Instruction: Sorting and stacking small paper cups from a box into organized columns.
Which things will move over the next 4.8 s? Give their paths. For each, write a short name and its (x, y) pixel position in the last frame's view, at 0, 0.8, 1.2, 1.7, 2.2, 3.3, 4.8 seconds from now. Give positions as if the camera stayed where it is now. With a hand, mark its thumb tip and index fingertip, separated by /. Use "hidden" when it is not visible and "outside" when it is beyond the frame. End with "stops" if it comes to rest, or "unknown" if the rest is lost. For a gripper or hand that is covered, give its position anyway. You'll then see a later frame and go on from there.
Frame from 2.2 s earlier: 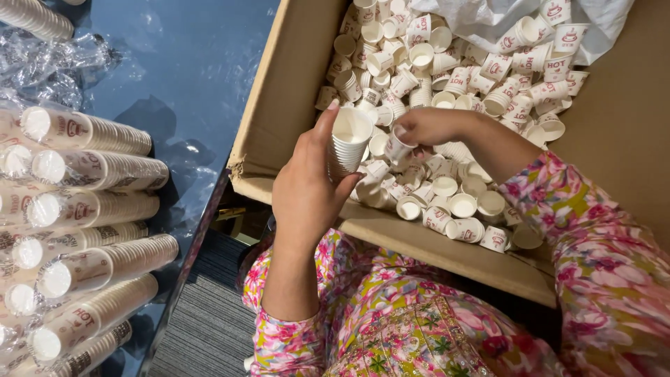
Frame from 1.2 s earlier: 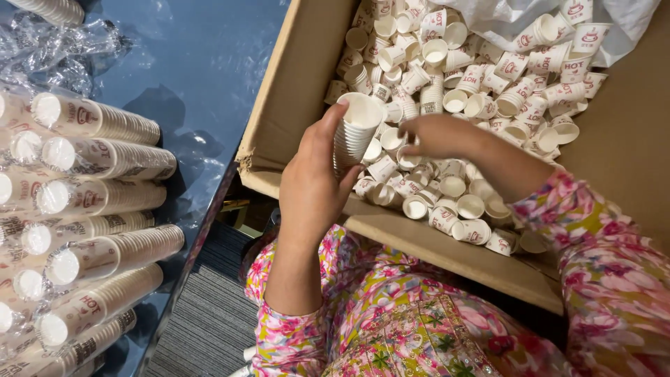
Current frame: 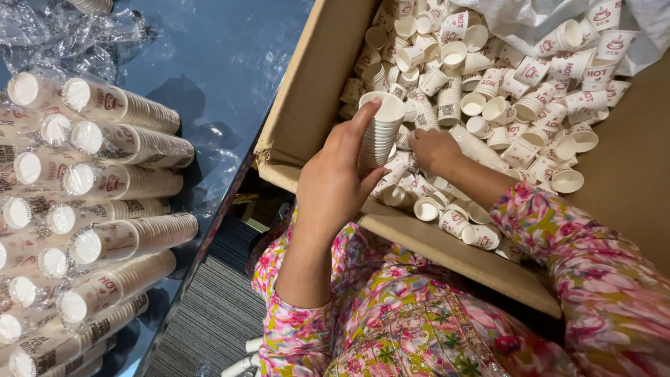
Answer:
tall stack of white paper cups: (378, 131) (377, 135) (390, 149) (389, 143) (382, 136) (365, 123) (386, 104)
few nested paper cups: hidden (423, 120) (405, 129) hidden hidden hidden hidden
left hand: (388, 174)/(372, 101) (385, 179)/(371, 102) (384, 192)/(385, 105) (384, 189)/(379, 108) (377, 184)/(374, 103) (377, 171)/(350, 99) (167, 44)/(161, 42)
right hand: (419, 166)/(417, 147) (436, 108)/(431, 72) (411, 141)/(411, 110) (396, 142)/(389, 133) (442, 77)/(450, 57) (422, 71)/(413, 66) (390, 139)/(421, 38)

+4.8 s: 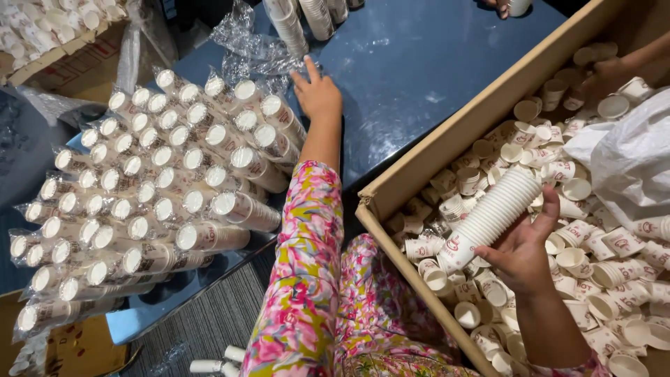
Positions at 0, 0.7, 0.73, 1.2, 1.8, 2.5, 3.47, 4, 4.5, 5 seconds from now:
tall stack of white paper cups: (489, 220) (522, 159) (514, 153) (410, 199) (194, 295) (203, 305) (208, 303) (205, 308) (210, 308) (215, 300)
clear plastic sleeve: (281, 71) (292, 237) (281, 251) (207, 342) (217, 347) (208, 367) (185, 366) outside outside outside
left hand: (333, 82)/(329, 78) (318, 258)/(303, 268) (310, 270)/(290, 283) (204, 375)/(156, 376) outside/(193, 372) outside/(184, 375) (222, 374)/(221, 348) outside/(208, 365) outside outside
right hand: (478, 249)/(548, 188) (508, 179)/(521, 164) (508, 172)/(515, 162) unknown

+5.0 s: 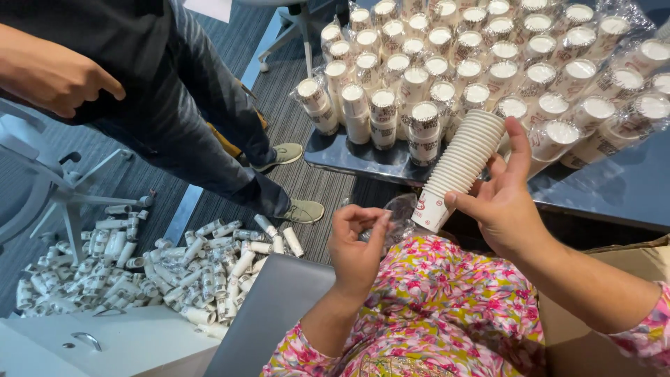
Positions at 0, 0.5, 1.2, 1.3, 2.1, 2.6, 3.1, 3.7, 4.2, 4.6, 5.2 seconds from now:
tall stack of white paper cups: (459, 170) (498, 124) (454, 178) (448, 188) (451, 186) (450, 188) (432, 201) (414, 225) (411, 231) (411, 236) (419, 242)
clear plastic sleeve: (400, 215) (416, 208) (409, 239) (404, 241) (410, 237) (411, 241) (409, 251) (410, 235) (411, 235) (411, 238) (419, 244)
left hand: (385, 219)/(376, 211) (391, 204)/(387, 194) (397, 202)/(388, 182) (396, 203)/(388, 184) (424, 245)/(393, 186) (419, 245)/(388, 185) (423, 246)/(388, 184) (423, 248)/(386, 189) (427, 251)/(390, 199) (424, 255)/(398, 211) (428, 262)/(422, 220)
right hand: (452, 197)/(513, 119) (472, 173)/(587, 96) (432, 231)/(507, 169) (427, 235)/(490, 186) (436, 237)/(503, 164) (438, 237)/(505, 165) (445, 231)/(471, 181) (438, 233)/(438, 216) (428, 242)/(424, 195) (427, 247)/(420, 211) (435, 221)/(433, 221)

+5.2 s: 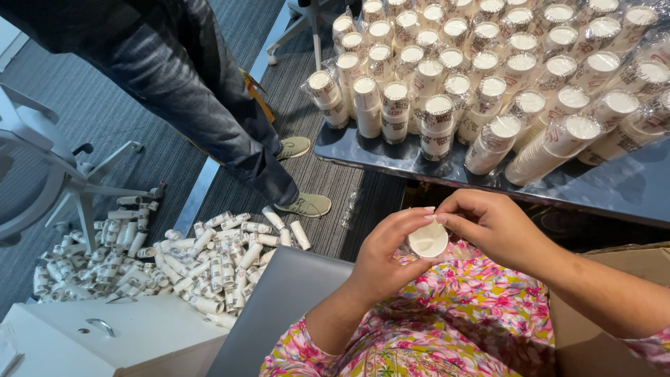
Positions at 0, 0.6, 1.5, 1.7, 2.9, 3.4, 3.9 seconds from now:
tall stack of white paper cups: (426, 241) (418, 240) (394, 259) (397, 256) (413, 255) (430, 259) (503, 241)
clear plastic sleeve: (426, 243) (418, 241) (394, 259) (397, 256) (413, 255) (430, 259) (503, 241)
left hand: (435, 260)/(431, 217) (425, 252)/(426, 237) (390, 237)/(393, 234) (388, 241)/(390, 234) (412, 288)/(405, 253) (445, 286)/(432, 268) (442, 324)/(435, 249)
right hand: (443, 220)/(440, 220) (443, 224)/(437, 224) (427, 283)/(425, 248) (425, 309)/(418, 304) (425, 291)/(427, 285) (424, 285)/(425, 269) (539, 163)/(545, 154)

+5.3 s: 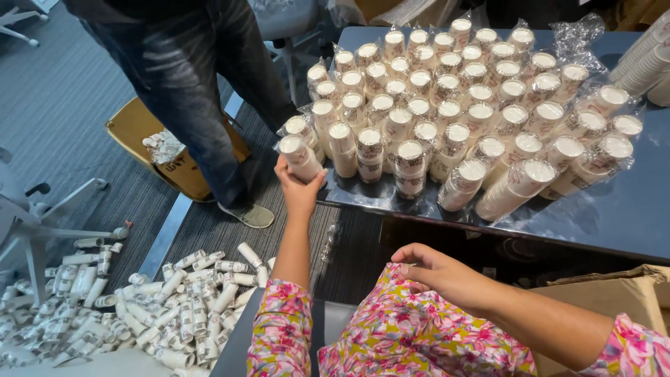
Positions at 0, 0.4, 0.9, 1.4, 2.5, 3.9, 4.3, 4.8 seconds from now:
tall stack of white paper cups: (301, 160) (309, 163) (319, 154) (318, 152) (322, 120) stops
clear plastic sleeve: (301, 160) (309, 163) (319, 154) (318, 152) (322, 120) stops
short stack of white paper cups: hidden hidden hidden hidden hidden outside (665, 313) (656, 336)
small printed paper cup: hidden hidden hidden hidden hidden (618, 319) outside (657, 339)
left hand: (326, 173)/(291, 157) (282, 163)/(277, 141) (280, 153)/(286, 131) (284, 155)/(280, 136) (385, 202)/(379, 184) (667, 357)/outside (654, 355)/outside (665, 369)/outside
right hand: (403, 271)/(394, 265) (400, 281)/(390, 276) (402, 286)/(392, 280) (404, 281)/(393, 279) (661, 320)/(660, 311) (608, 324)/(619, 315) outside (662, 353)/(658, 338)

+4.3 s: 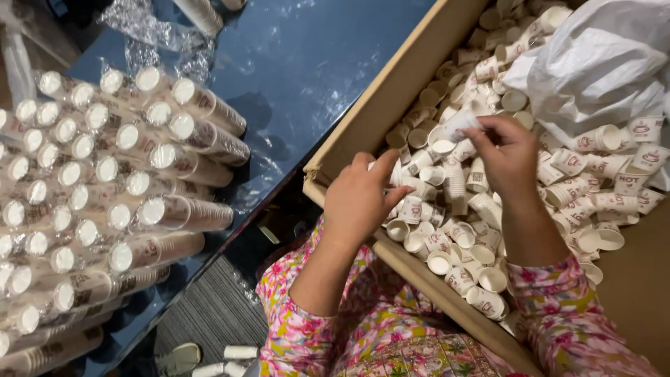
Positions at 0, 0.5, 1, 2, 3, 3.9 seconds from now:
short stack of white paper cups: (383, 171) (396, 191) (394, 181) (395, 177) (393, 178) (396, 171)
small printed paper cup: (460, 126) (402, 188) hidden hidden hidden hidden
right hand: (464, 138)/(464, 133) (412, 194)/(403, 186) (432, 170)/(429, 159) (408, 181)/(405, 172) (414, 163)/(412, 159) (392, 185)/(388, 169)

